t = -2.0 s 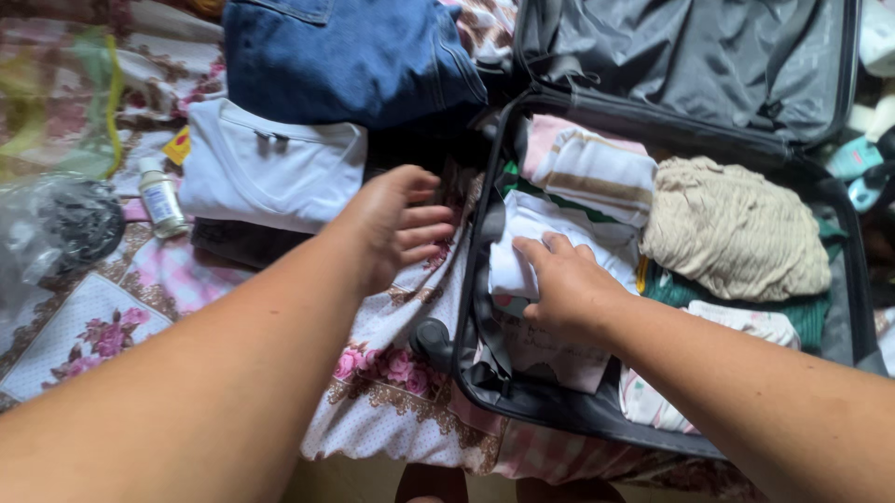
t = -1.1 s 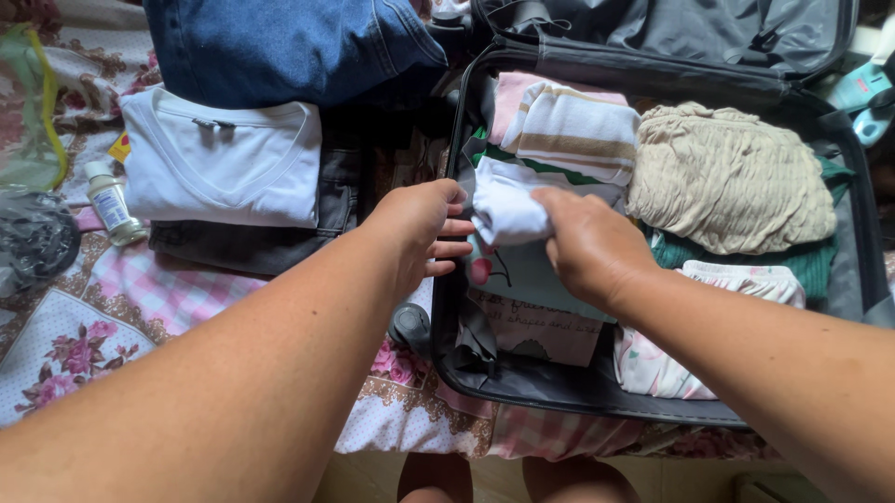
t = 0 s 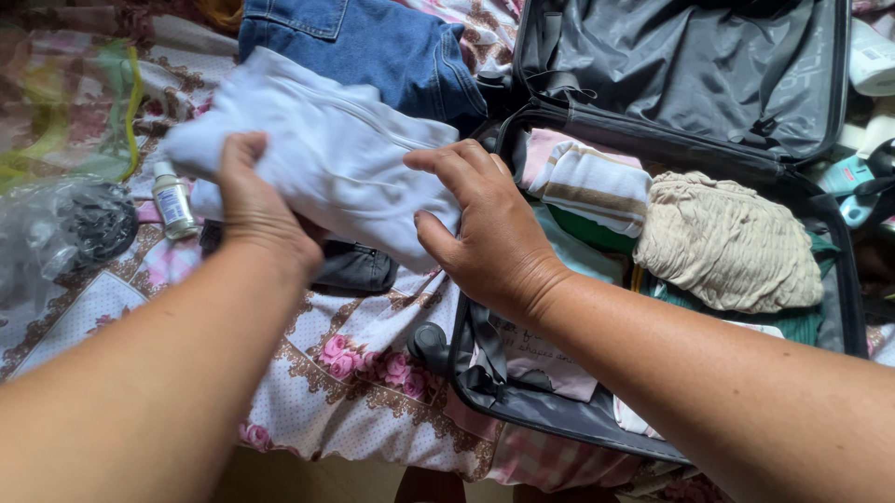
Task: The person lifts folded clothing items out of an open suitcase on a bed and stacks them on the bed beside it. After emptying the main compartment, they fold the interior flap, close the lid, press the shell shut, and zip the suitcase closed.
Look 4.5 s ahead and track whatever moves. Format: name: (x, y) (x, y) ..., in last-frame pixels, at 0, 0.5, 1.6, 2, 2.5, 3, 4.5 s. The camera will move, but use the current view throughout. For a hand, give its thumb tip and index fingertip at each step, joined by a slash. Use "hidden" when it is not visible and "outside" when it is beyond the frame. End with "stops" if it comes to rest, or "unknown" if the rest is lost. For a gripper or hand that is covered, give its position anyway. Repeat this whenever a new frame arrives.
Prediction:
white folded T-shirt: (322, 156) (367, 204) stops
light blue cherry-print garment: (576, 254) (576, 254) (576, 254) (574, 275) (573, 259) (582, 241) (289, 122)
left hand: (258, 126)/(299, 119) (339, 162)/(342, 172) (511, 198)/(489, 229) (506, 238)/(475, 263) (525, 251)/(524, 260) (529, 242)/(518, 251) (245, 116)/(245, 152)
right hand: (426, 217)/(409, 161) (495, 271)/(487, 216) (559, 368)/(502, 312) (572, 352)/(507, 292) (560, 304)/(575, 244) (575, 271)/(589, 241) (402, 222)/(373, 171)

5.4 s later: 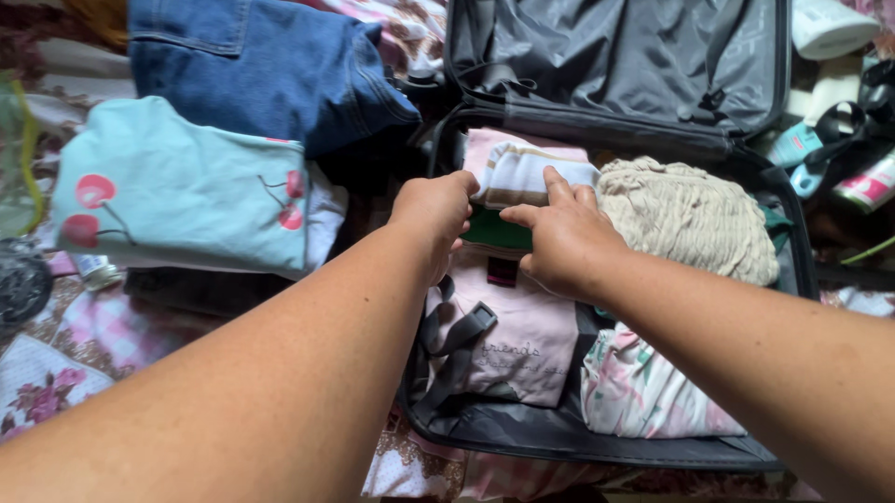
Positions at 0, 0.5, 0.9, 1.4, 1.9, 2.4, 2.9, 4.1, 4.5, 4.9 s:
bundle of striped white and pink clothes: (529, 168) (529, 168) (530, 167) (530, 156) (518, 144) (395, 135) (261, 51) (237, 106) stops
bright green drawstring shorts: (496, 229) (496, 229) (496, 229) (496, 229) (496, 229) (496, 229) (496, 229) (496, 229) (496, 229) (539, 191)
left hand: (473, 185)/(475, 199) (485, 171)/(474, 185) (513, 165)/(505, 181) (524, 164)/(496, 170) (474, 126)/(470, 133) (325, 110)/(351, 109) (177, 16)/(218, 13) (483, 194)/(468, 209) (476, 191)/(475, 202) (484, 161)/(477, 174)
right hand: (535, 267)/(502, 215) (542, 278)/(502, 217) (527, 276)/(509, 215) (539, 268)/(530, 214) (569, 150)/(557, 155) (441, 133)/(441, 123) (300, 54)/(353, 6) (526, 237)/(536, 232) (528, 236)/(531, 237) (523, 231)/(526, 222)

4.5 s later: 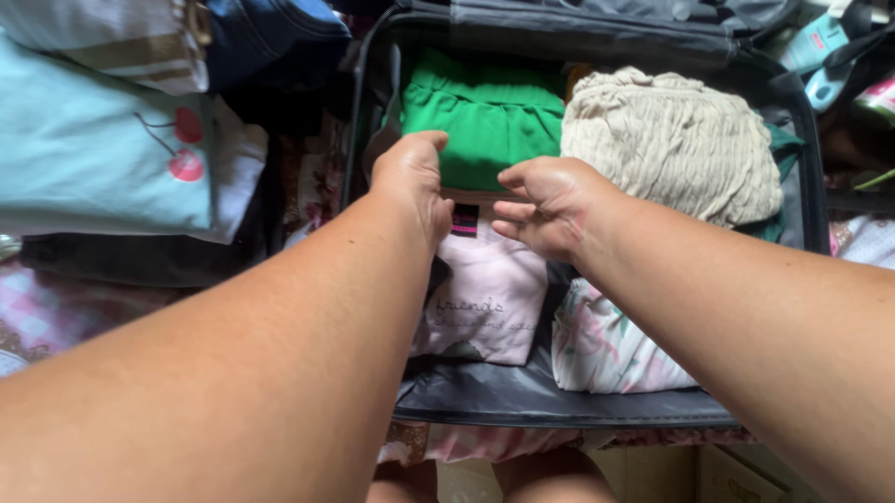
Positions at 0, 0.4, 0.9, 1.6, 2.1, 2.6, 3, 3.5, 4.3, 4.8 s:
bright green drawstring shorts: (482, 123) (489, 116) (479, 109) (475, 51) (320, 36) (121, 13) (140, 68) (86, 79) stops
pale pink 'friends' T-shirt: (482, 286) (482, 286) (482, 286) (482, 286) (482, 286) (482, 286) (482, 286) (482, 286) (481, 267) (481, 266)
left hand: (441, 128)/(444, 142) (446, 89)/(443, 108) (455, 106)/(452, 116) (385, 43)/(397, 40) (206, 51)/(248, 24) outside outside (322, 81)/(309, 70) (445, 255)/(424, 244) (439, 251)/(419, 249)
right hand: (503, 178)/(509, 179) (495, 172)/(501, 162) (511, 153)/(517, 170) (565, 98)/(528, 125) (415, 94)/(400, 99) (203, 31)/(223, 15) (189, 106)/(279, 11) (383, 147)/(436, 103) (519, 247)/(554, 245) (510, 263)/(521, 264)

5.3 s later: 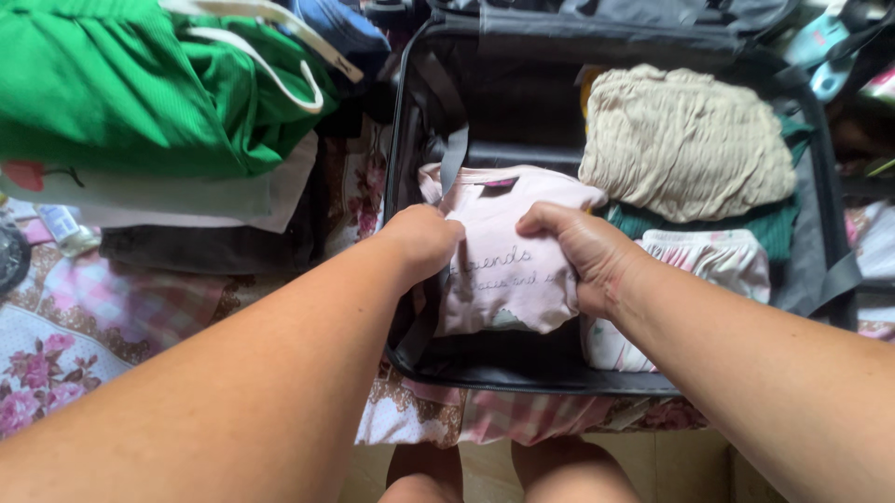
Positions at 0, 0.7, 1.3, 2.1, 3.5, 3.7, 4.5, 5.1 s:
pale pink 'friends' T-shirt: (506, 251) (453, 47) outside (80, 30) stops
cream crinkled garment: (688, 144) (688, 144) (688, 144) (688, 144) (643, 145) (656, 137) (660, 31) (335, 5)
left hand: (457, 232)/(449, 240) (366, 58)/(394, 75) (82, 10)/outside (310, 64)/(296, 60) (588, 150)/(562, 169) (608, 141)/(597, 147) outside outside
right hand: (518, 224)/(506, 229) (494, 22)/(447, 8) outside (456, 123)/(483, 89) (622, 211)/(640, 163) (631, 193)/(630, 171) (744, 31)/(617, 87) (452, 35)/(434, 2)

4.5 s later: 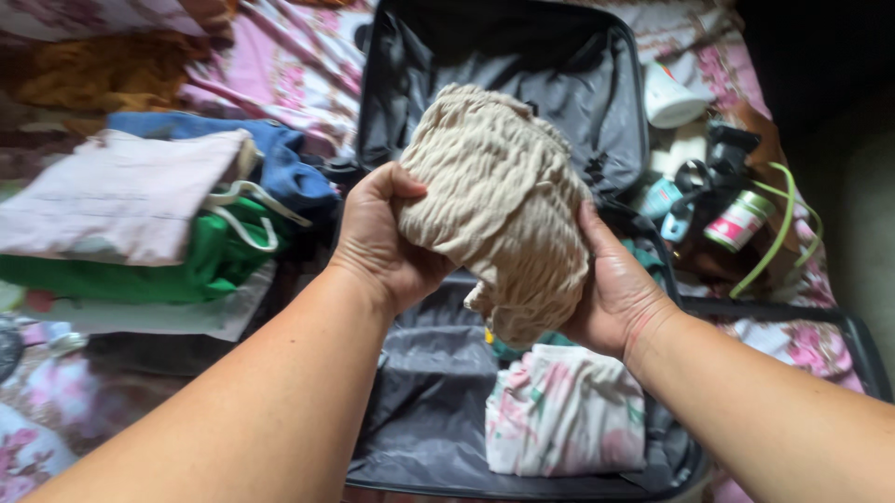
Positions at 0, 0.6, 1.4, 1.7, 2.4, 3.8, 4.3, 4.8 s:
cream crinkled garment: (496, 210) (273, 194) (126, 202) (98, 205) stops
bundle of teal ribbed and yellow clothes: (524, 347) (524, 347) (524, 347) (524, 347) (524, 347) (553, 284) (540, 284) (481, 245)
left hand: (422, 180)/(473, 149) (212, 173)/(234, 170) (72, 196)/(25, 235) (132, 215)/(52, 216) (408, 209)/(378, 199) (515, 307)/(490, 316) (517, 283)/(513, 279) (428, 226)/(413, 219)
right hand: (583, 198)/(509, 228) (372, 199)/(368, 172) (218, 196)/(303, 143) (288, 221)/(353, 186) (450, 251)/(497, 228) (578, 320)/(590, 312) (569, 307)/(574, 299) (520, 243)/(529, 232)

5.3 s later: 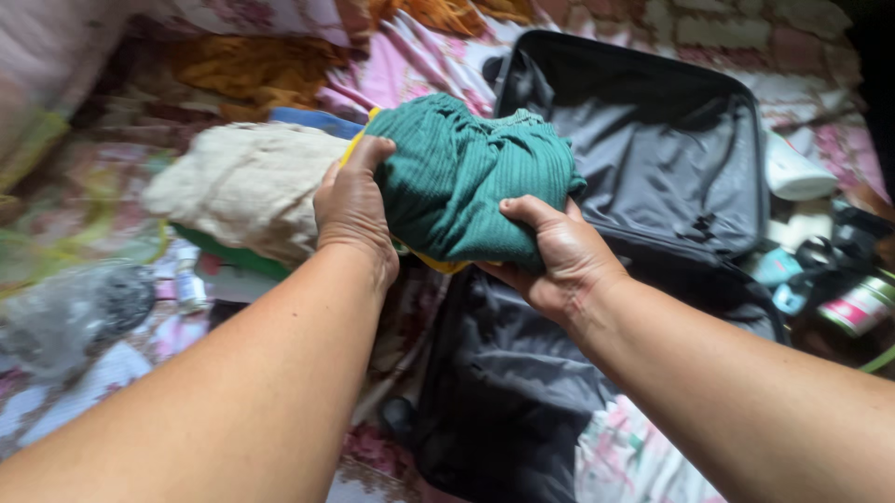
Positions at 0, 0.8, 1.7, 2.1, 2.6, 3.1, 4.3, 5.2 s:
bundle of teal ribbed and yellow clothes: (468, 182) (315, 176) (286, 180) (251, 176) stops
white and pink floral shorts: (636, 458) (636, 458) (636, 458) (636, 458) (636, 458) (636, 458) (584, 325) (286, 144)
left hand: (385, 142)/(381, 138) (247, 157)/(149, 178) (347, 195)/(300, 144) (470, 225)/(464, 195) (574, 342)/(535, 329) (594, 424)/(527, 402) (557, 312)/(559, 321) (213, 112)/(209, 109)
right hand: (502, 205)/(529, 181) (356, 219)/(359, 222) (396, 261)/(426, 237) (483, 254)/(485, 247) (596, 320)/(589, 311) (640, 370)/(627, 370) (616, 302)/(598, 307) (376, 181)/(379, 138)

